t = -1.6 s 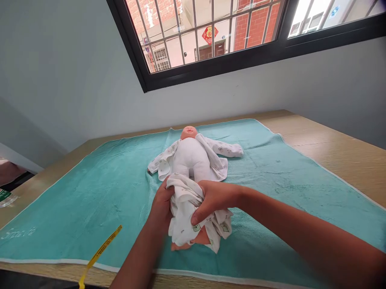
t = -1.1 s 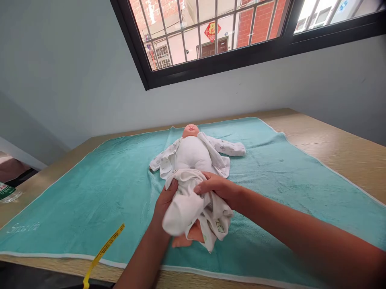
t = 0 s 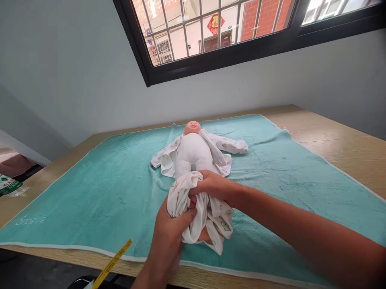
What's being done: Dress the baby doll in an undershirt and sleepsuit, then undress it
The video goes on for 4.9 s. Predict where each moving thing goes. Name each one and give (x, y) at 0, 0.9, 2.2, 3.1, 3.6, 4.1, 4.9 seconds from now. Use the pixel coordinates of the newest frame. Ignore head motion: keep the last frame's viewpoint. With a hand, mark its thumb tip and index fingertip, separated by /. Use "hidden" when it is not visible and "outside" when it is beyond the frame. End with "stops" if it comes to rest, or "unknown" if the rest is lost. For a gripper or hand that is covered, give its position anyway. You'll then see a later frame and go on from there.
white patterned baby pants: (199, 209) (191, 235) (190, 232) (185, 233) (195, 224) (199, 217) (200, 209)
left hand: (198, 206)/(187, 184) (182, 233)/(179, 225) (190, 225)/(173, 212) (174, 226)/(167, 213) (183, 216)/(180, 197) (181, 200)/(178, 194) (185, 186)/(181, 185)
right hand: (188, 195)/(189, 195) (194, 222)/(195, 222) (191, 220)/(193, 217) (183, 223)/(182, 214) (185, 213)/(181, 204) (185, 213)/(181, 195) (187, 183)/(187, 181)

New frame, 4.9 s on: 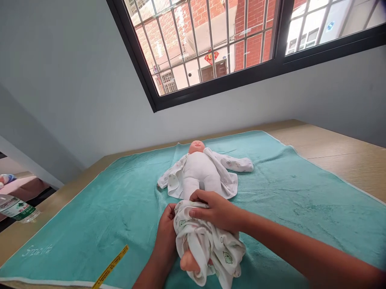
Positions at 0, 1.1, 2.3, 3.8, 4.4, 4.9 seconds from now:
white patterned baby pants: (206, 239) (204, 218) (197, 218) (210, 228) (211, 220) (207, 206)
left hand: (190, 212)/(185, 210) (185, 191)/(188, 189) (181, 199)/(182, 182) (190, 195)/(190, 192) (188, 183)/(186, 186) (188, 170)/(188, 167)
right hand: (191, 209)/(192, 207) (219, 189)/(218, 189) (216, 205)/(216, 202) (221, 180)/(223, 181) (220, 177)/(210, 173) (217, 168)/(214, 166)

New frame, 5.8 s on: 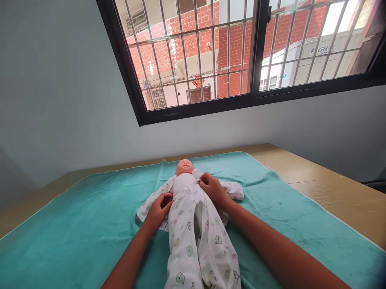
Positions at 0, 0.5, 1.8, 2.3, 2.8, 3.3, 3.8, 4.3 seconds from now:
left hand: (174, 201)/(174, 199) (174, 202)/(169, 206) (174, 209)/(176, 204) (175, 213)/(181, 204) unknown
right hand: (201, 183)/(201, 183) (196, 186)/(199, 188) (205, 193)/(208, 196) (211, 208)/(205, 203) (206, 199)/(203, 196) (201, 195)/(201, 192) (202, 195)/(203, 192) (202, 187)/(202, 188)

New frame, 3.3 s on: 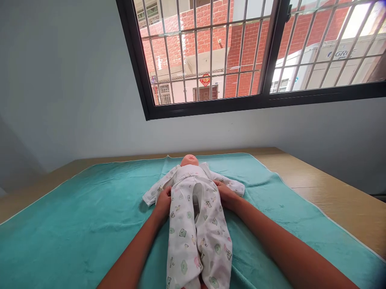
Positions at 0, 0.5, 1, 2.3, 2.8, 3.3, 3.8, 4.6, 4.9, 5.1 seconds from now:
white patterned baby pants: (198, 226) (197, 227) (197, 229) (198, 217) stops
right hand: (206, 191)/(205, 188) (206, 192)/(207, 189) (207, 183)/(207, 184) (201, 167)/(204, 173) (201, 172)/(203, 175) (210, 189)/(209, 190) (207, 189)/(202, 186) (205, 181)/(203, 180) (205, 184)/(202, 182) (206, 190)/(203, 189)

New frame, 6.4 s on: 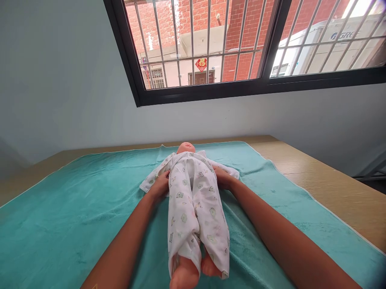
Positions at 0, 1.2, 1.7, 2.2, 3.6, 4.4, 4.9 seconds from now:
white patterned baby pants: (195, 205) (195, 212) (193, 208) (192, 211) (194, 221) (192, 216) (191, 216)
baby doll in white undershirt: (190, 170) (189, 172) (188, 173) (186, 180) stops
left hand: (182, 178)/(181, 174) (172, 175)/(175, 177) (171, 178)/(168, 176) outside outside/(212, 282) outside/(179, 265) outside/(179, 272)
right hand: (202, 176)/(199, 174) (199, 175)/(203, 177) (204, 163)/(209, 171) (216, 285)/(220, 282) outside (196, 282)/(200, 282) (188, 274)/(197, 270)

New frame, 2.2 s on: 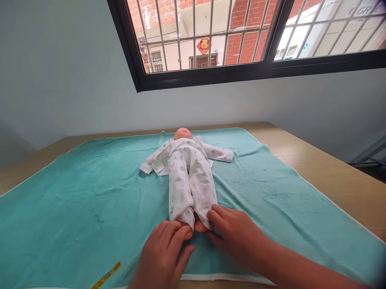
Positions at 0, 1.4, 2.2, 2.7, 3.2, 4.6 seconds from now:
left hand: (186, 242)/(190, 233) (200, 244)/(207, 227) (180, 234)/(181, 220) (179, 240)/(180, 225) (176, 244)/(177, 232) (188, 230)/(193, 218)
right hand: (210, 232)/(213, 231) (239, 243)/(230, 244) (194, 230)/(197, 230) (187, 225)/(195, 223) (185, 247)/(191, 248) (206, 247)/(205, 249)

